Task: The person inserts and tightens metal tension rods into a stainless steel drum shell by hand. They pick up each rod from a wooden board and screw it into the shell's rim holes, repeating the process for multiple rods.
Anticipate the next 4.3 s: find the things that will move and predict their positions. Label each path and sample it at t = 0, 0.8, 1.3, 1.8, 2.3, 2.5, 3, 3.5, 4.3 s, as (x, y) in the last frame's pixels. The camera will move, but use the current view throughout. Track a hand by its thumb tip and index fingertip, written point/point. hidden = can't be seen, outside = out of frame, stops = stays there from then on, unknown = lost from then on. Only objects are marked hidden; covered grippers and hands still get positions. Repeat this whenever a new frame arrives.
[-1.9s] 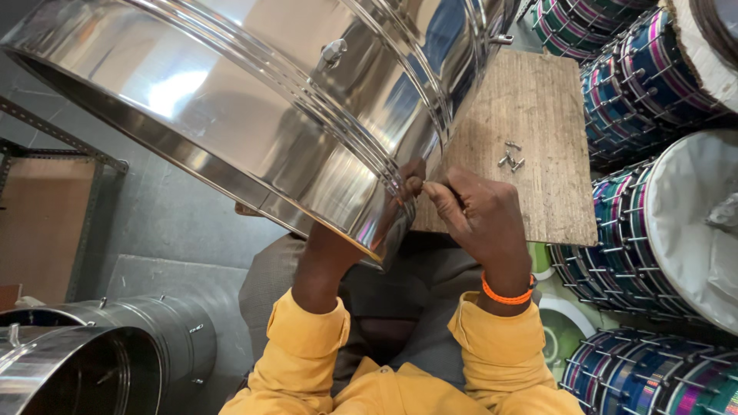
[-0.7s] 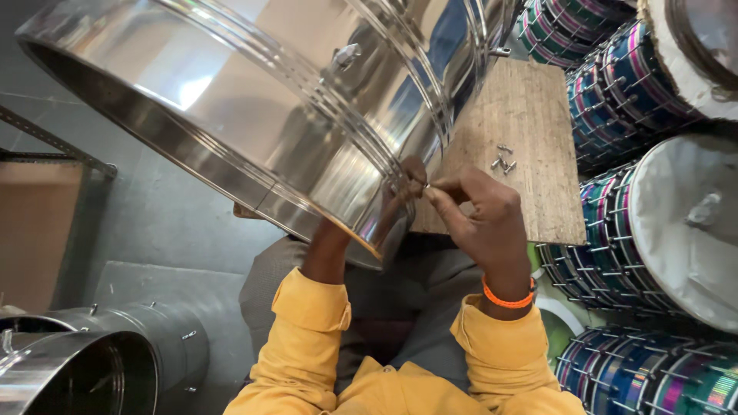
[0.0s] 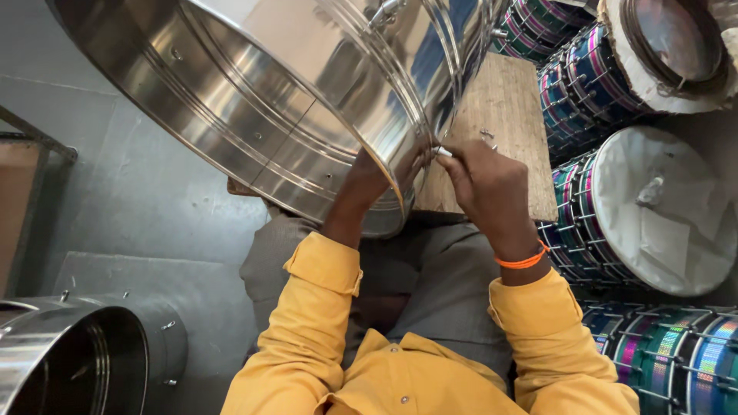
stainless steel drum shell: (288, 86) (284, 83) (285, 85) (280, 75) (271, 60) (272, 50) (273, 41) (277, 44) (327, 39)
small metal tension lug: (443, 151) (455, 158) (451, 157) (452, 150) (457, 137) stops
left hand: (422, 149)/(427, 136) (417, 145)/(417, 133) (426, 150)/(431, 138) (420, 148)/(420, 140) (387, 155)/(384, 134) (385, 152)/(380, 132) (381, 152)/(376, 135) (382, 153)/(375, 137) (309, 179)/(339, 144)
right hand: (442, 155)/(446, 147) (470, 148)/(453, 165) (452, 151)/(444, 178) (450, 146)/(433, 174) (439, 165)/(420, 182) (415, 173)/(399, 187) (400, 181)/(392, 193) (397, 183)/(390, 194) (493, 238)/(474, 244)

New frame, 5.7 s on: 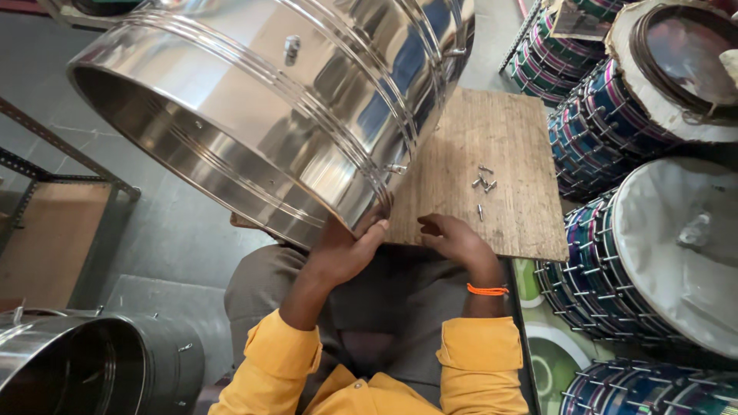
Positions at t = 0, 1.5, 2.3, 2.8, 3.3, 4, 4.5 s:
stainless steel drum shell: (283, 98) (284, 100) (335, 126) (338, 133) (299, 127) (289, 114) (282, 114)
small metal tension lug: (490, 187) (490, 187) (490, 187) (490, 187) (502, 182) (497, 181) (511, 205)
left hand: (385, 225)/(385, 198) (368, 197)/(366, 183) (370, 211)/(364, 194) (341, 251)/(345, 223) (326, 190)/(319, 171) (320, 187)/(322, 194) (280, 173)/(280, 175)
right hand: (421, 238)/(420, 220) (416, 243)/(416, 225) (417, 242)/(420, 224) (466, 222)/(465, 209) (491, 185)/(508, 177) (497, 177)/(504, 176) (527, 187)/(526, 183)

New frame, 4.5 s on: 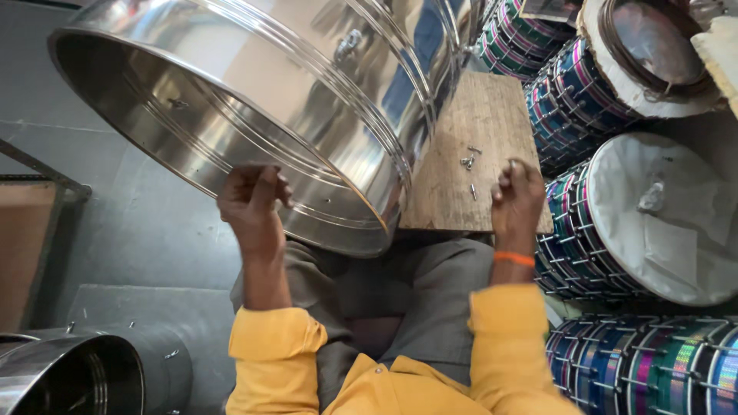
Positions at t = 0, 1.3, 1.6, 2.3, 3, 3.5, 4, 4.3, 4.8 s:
stainless steel drum shell: (283, 101) (283, 101) (283, 101) (267, 101) (291, 108) (293, 98) (296, 96) (296, 98) (289, 98)
small metal tension lug: (503, 184) (436, 244) (449, 243) (429, 168) (417, 161) (411, 157) stops
left hand: (275, 169)/(275, 171) (416, 261)/(418, 246) (396, 253)/(401, 238) (357, 145)/(358, 125) (397, 175)/(395, 152) (406, 169)/(405, 146) (397, 168)/(397, 146) (396, 166)/(397, 146) (388, 186)/(398, 160)
right hand: (517, 166)/(516, 162) (438, 247)/(444, 240) (456, 239)/(467, 229) (442, 172)/(446, 161) (423, 163)/(424, 148) (414, 162)/(414, 146) stops

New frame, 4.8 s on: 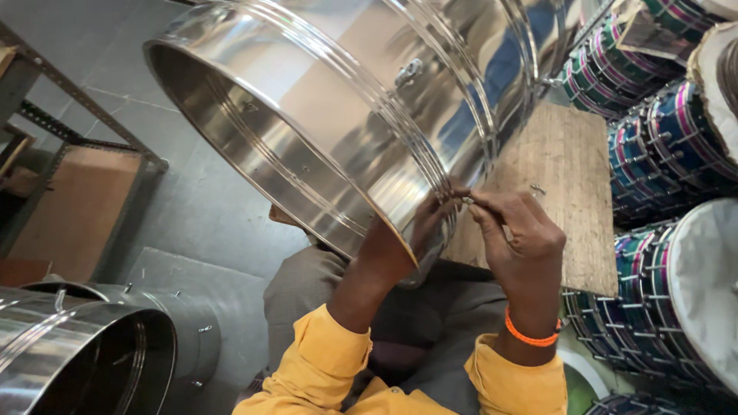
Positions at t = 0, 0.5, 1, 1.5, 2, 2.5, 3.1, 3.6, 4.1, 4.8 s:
stainless steel drum shell: (357, 115) (348, 115) (358, 114) (354, 114) (353, 116) (345, 114) (339, 118) (343, 120) (344, 122) (331, 118)
left hand: (439, 219)/(456, 195) (450, 207)/(457, 194) (439, 217)/(456, 197) (442, 216)/(454, 192) (436, 216)/(455, 193) (440, 206)/(455, 190) (453, 203)/(462, 194) (462, 201)/(465, 196) (454, 209)/(459, 195) (451, 207)/(452, 192)
right hand: (475, 207)/(481, 193) (473, 204)/(478, 190) (472, 206)/(477, 192) (473, 207)/(480, 194) (475, 207)/(481, 194) (473, 205)/(481, 191) (472, 205)/(483, 198) (468, 203)/(476, 218) (470, 214)/(485, 201) (476, 210)/(485, 195)

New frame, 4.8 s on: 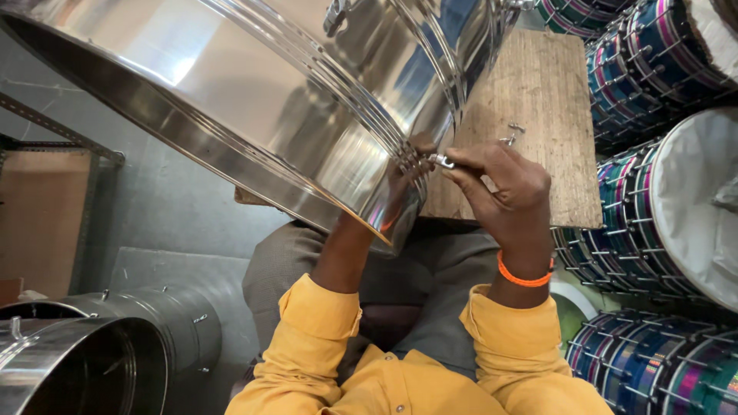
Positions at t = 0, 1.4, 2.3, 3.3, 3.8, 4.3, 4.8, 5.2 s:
stainless steel drum shell: (277, 86) (276, 87) (267, 89) (297, 92) (330, 91) (295, 88) (314, 89) (338, 94)
left hand: (427, 165)/(427, 148) (395, 211)/(426, 148) (421, 163)/(425, 152) (404, 233)/(400, 200) (396, 210)/(385, 185) (362, 186)/(342, 162) (399, 196)/(387, 181) (430, 218)/(409, 186)
right hand: (448, 167)/(455, 149) (436, 176)/(455, 156) (434, 163)/(449, 156) (691, 163)/(674, 171) (561, 168)/(559, 165) (510, 184)/(521, 173) (504, 179)/(513, 167) (505, 147)/(516, 130)

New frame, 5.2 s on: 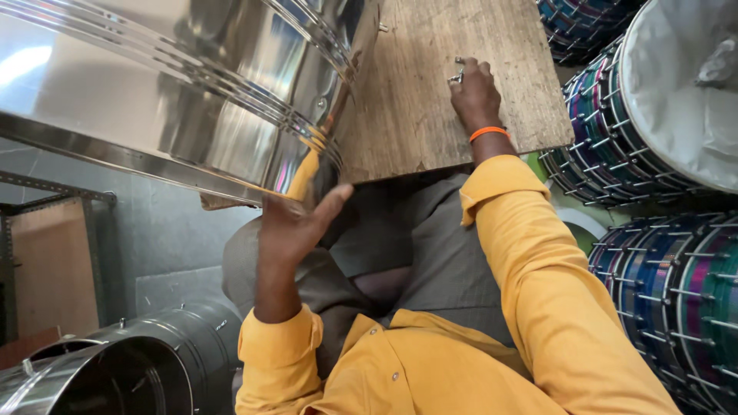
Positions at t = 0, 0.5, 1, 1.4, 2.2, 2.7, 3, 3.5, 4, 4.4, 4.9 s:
stainless steel drum shell: (190, 86) (142, 110) stops
small metal tension lug: (460, 77) (464, 78) (461, 115) (397, 224) (368, 196) (363, 207) (367, 201) (360, 201) (352, 203) (354, 208) (357, 215)
left hand: (349, 182)/(325, 156) (287, 239)/(282, 212) (367, 246)/(364, 207) (382, 247)/(384, 233) (352, 213)/(343, 201) (349, 222)/(344, 208) (344, 223)/(340, 209) (343, 218)/(344, 208) (343, 223)/(333, 209) (336, 224)/(330, 211) (338, 230)/(337, 220)
right hand: (456, 85)/(462, 63) (462, 71)/(464, 58) (456, 114)/(466, 81) (397, 250)/(362, 160) (368, 199)/(368, 182) (366, 213)/(363, 203) (366, 207)/(360, 192) (363, 207)/(361, 190) (361, 201)/(355, 190) (362, 215)/(351, 198) (355, 226)/(349, 208)

